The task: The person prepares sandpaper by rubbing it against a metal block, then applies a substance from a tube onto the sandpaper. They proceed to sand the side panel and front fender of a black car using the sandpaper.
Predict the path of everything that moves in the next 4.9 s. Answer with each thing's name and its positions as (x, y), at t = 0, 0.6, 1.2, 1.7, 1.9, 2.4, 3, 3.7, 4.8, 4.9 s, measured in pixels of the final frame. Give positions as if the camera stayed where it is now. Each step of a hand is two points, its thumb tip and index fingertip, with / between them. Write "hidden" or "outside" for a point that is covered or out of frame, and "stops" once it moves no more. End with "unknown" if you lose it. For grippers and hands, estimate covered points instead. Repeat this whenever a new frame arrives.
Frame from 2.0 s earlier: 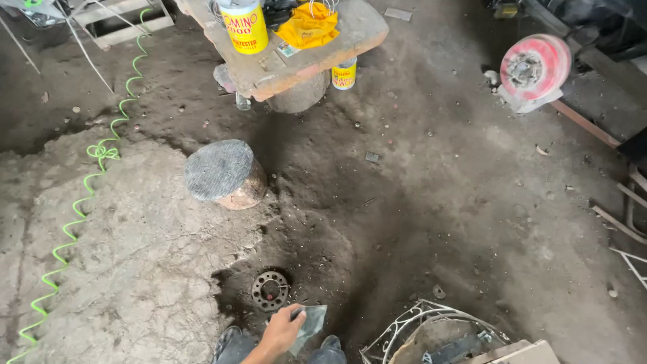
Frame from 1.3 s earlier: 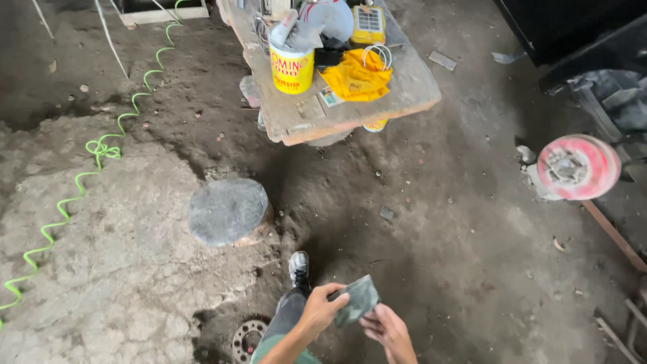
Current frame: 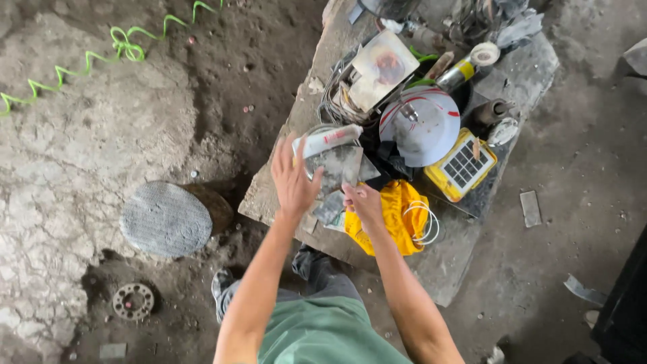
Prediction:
rectangular tarnished metal scraper: (349, 170) (404, 213) (385, 207) (415, 236) (397, 250) (423, 280) (317, 290) (189, 341) (171, 338) (149, 360)
wide trapezoid steel scraper: (336, 168) (336, 168) (351, 168) (372, 196) (365, 210) (406, 224) (254, 260) (131, 344) outside outside
white tube with red label: (329, 141) (334, 140) (322, 166) (316, 210) (319, 214) (312, 217) hidden hidden hidden hidden
dark worn sandpaper piece: hidden hidden hidden (354, 201) (349, 212) (354, 219) (346, 222) stops
left hand: (319, 165)/(298, 136) (312, 155)/(312, 136) (327, 181)/(300, 165) (314, 226)/(301, 211) (318, 212)/(303, 201) (340, 222)/(336, 216) (229, 250)/(258, 240) (114, 335)/(144, 325) outside outside
right hand: (349, 181)/(349, 191) (416, 199)/(419, 194) (373, 173)/(370, 176) (400, 207)/(395, 207) (387, 220)/(384, 223) (423, 240)/(421, 238) (302, 259)/(304, 258) (172, 354)/(192, 313) (167, 352)/(176, 320) outside/(149, 335)

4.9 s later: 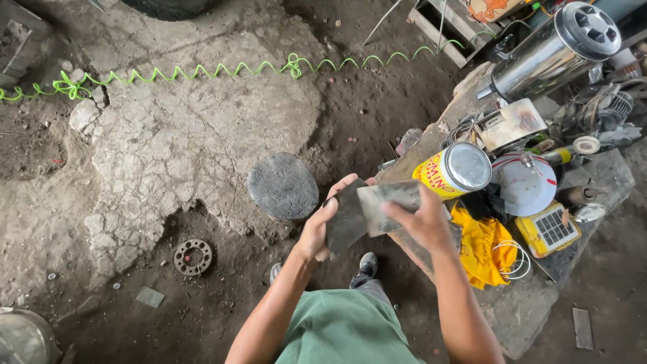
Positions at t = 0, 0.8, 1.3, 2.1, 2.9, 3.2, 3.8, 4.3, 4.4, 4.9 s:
rectangular tarnished metal scraper: (389, 206) (374, 202) (360, 206) (347, 237) (336, 238) (338, 253) (382, 199) (357, 216) (362, 199) (336, 232)
wide trapezoid steel scraper: (344, 218) (345, 223) (339, 218) (336, 199) (338, 204) (353, 212) (329, 205) (325, 205) (319, 205) (317, 177)
left hand: (332, 197)/(358, 176) (318, 190)/(365, 181) (306, 182)/(355, 169) (288, 174)/(345, 164) (322, 191)/(350, 195) (335, 193)/(374, 204) (311, 182)/(346, 159) (303, 179)/(334, 156) (304, 178)/(334, 155) (291, 170)/(302, 143)
right hand: (383, 208)/(393, 191) (367, 209)/(383, 191) (363, 208)/(378, 195) (342, 231)/(360, 204) (335, 241)/(345, 218) (341, 263)/(341, 249) (366, 212)/(385, 195) (351, 212)/(364, 198) (346, 214)/(363, 199) (331, 231)/(335, 215)

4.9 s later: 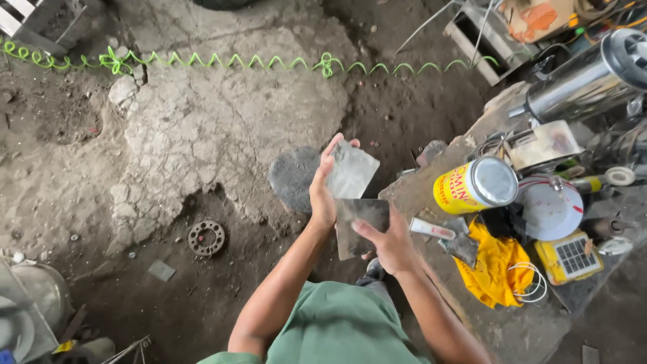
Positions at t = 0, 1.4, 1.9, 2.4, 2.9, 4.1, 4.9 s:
rectangular tarnished metal scraper: (361, 226) (385, 221) (400, 281) (350, 221) (389, 199) (340, 197) hidden
wide trapezoid steel scraper: (351, 171) (381, 190) (371, 194) (360, 198) (348, 203) (357, 196) (354, 203)
left hand: (327, 160)/(340, 137) (359, 201)/(356, 200) (296, 274)/(273, 257) (312, 232)/(327, 246) (332, 190)/(338, 192) (328, 195)/(341, 168) (346, 197)/(339, 158)
right hand: (357, 225)/(361, 211) (388, 213)/(393, 201) (402, 289)/(404, 287) (375, 241)/(368, 226) (399, 214)/(397, 219) (356, 217)/(350, 193) (353, 220)/(349, 192)

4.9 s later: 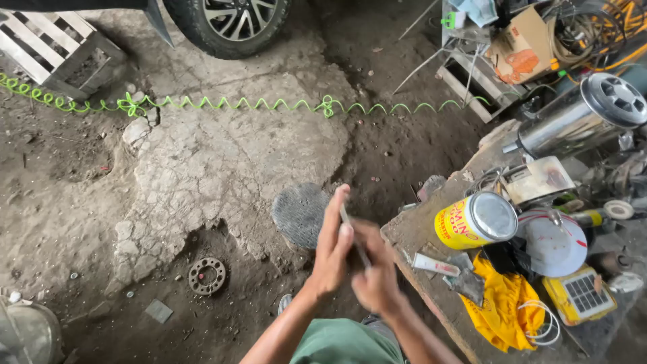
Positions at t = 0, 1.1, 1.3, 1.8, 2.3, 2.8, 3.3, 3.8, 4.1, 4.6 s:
rectangular tarnished metal scraper: hidden hidden (337, 231) (318, 233) (302, 234) (318, 227) (342, 237) (324, 223) hidden hidden
wide trapezoid steel scraper: (355, 238) (350, 273) (354, 226) (324, 244) (370, 243) (340, 265) (354, 221) (341, 266) (347, 271) (358, 233)
left hand: (347, 233)/(341, 195) (338, 228)/(336, 189) (346, 238)/(339, 203) (318, 233)/(321, 207) (314, 225)/(293, 193) (340, 243)/(325, 199) (364, 256)/(340, 203) (317, 223)/(318, 191) (338, 239)/(341, 190) (349, 242)/(355, 187)
right hand: (355, 254)/(350, 227) (338, 262)/(340, 238) (349, 233)/(352, 211) (330, 249)/(348, 217) (368, 247)/(375, 229) (340, 263)/(339, 243) (354, 248)/(347, 223) (339, 274)/(335, 252) (337, 267)/(340, 232) (350, 259)/(349, 224)

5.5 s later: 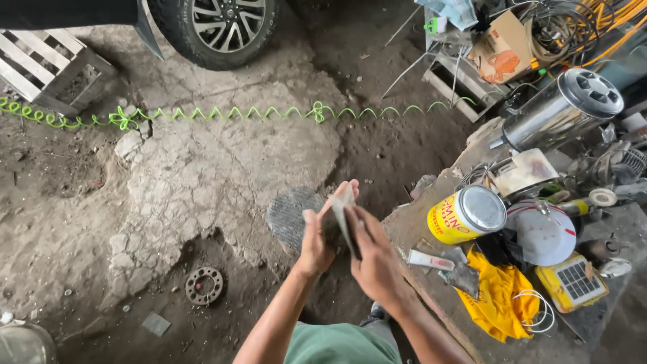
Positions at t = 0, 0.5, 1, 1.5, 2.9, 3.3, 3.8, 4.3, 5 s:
rectangular tarnished metal scraper: (330, 224) (334, 224) (338, 224) (341, 223) (361, 192) (340, 195) (347, 222) (363, 232) (361, 213)
wide trapezoid steel scraper: (346, 222) (347, 214) (345, 230) (354, 220) (366, 238) (347, 241) (360, 220) (399, 186) (380, 257)
left hand: (309, 205)/(344, 182) (349, 229)/(342, 186) (322, 200)/(323, 184) (319, 217)/(333, 182) (346, 198)/(353, 163) (309, 157)/(351, 155) (311, 210)/(363, 165) (349, 216)/(342, 186) (351, 204)/(346, 178)
right hand: (354, 246)/(352, 211) (345, 237)/(349, 200) (342, 244)/(341, 222) (349, 241)/(344, 208) (361, 241)/(361, 210) (353, 258)/(347, 223) (360, 246)/(358, 203) (403, 197)/(408, 191) (387, 249)/(385, 243)

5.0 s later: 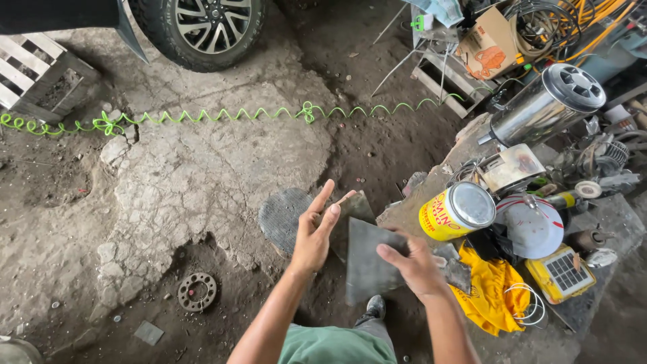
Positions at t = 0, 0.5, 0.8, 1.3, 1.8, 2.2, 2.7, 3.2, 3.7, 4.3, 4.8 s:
rectangular tarnished metal scraper: (351, 217) (350, 227) (362, 216) (425, 194) (399, 213) (395, 228) (382, 227) (354, 255) (353, 258) (351, 267) (346, 257)
wide trapezoid steel scraper: (372, 261) (384, 235) (391, 230) (372, 217) (357, 213) (354, 235) (341, 237) (359, 224) (361, 221) (365, 226) (359, 210)
left hand: (340, 209)/(334, 183) (343, 231)/(341, 212) (325, 219)/(327, 205) (357, 252)/(357, 244) (355, 249)/(358, 247) (331, 217)/(334, 217) (324, 212)/(363, 208) (344, 224)/(369, 220) (353, 222)/(369, 218) (351, 222)/(372, 223) (332, 207)/(372, 215)
right hand: (378, 253)/(377, 247) (394, 229)/(389, 224) (397, 226)/(398, 209) (419, 204)/(454, 183) (396, 213)/(405, 194) (394, 229)/(399, 205) (381, 228)/(393, 207) (359, 262)/(366, 234) (354, 264)/(362, 241) (353, 268)/(359, 246) (354, 269)/(355, 245)

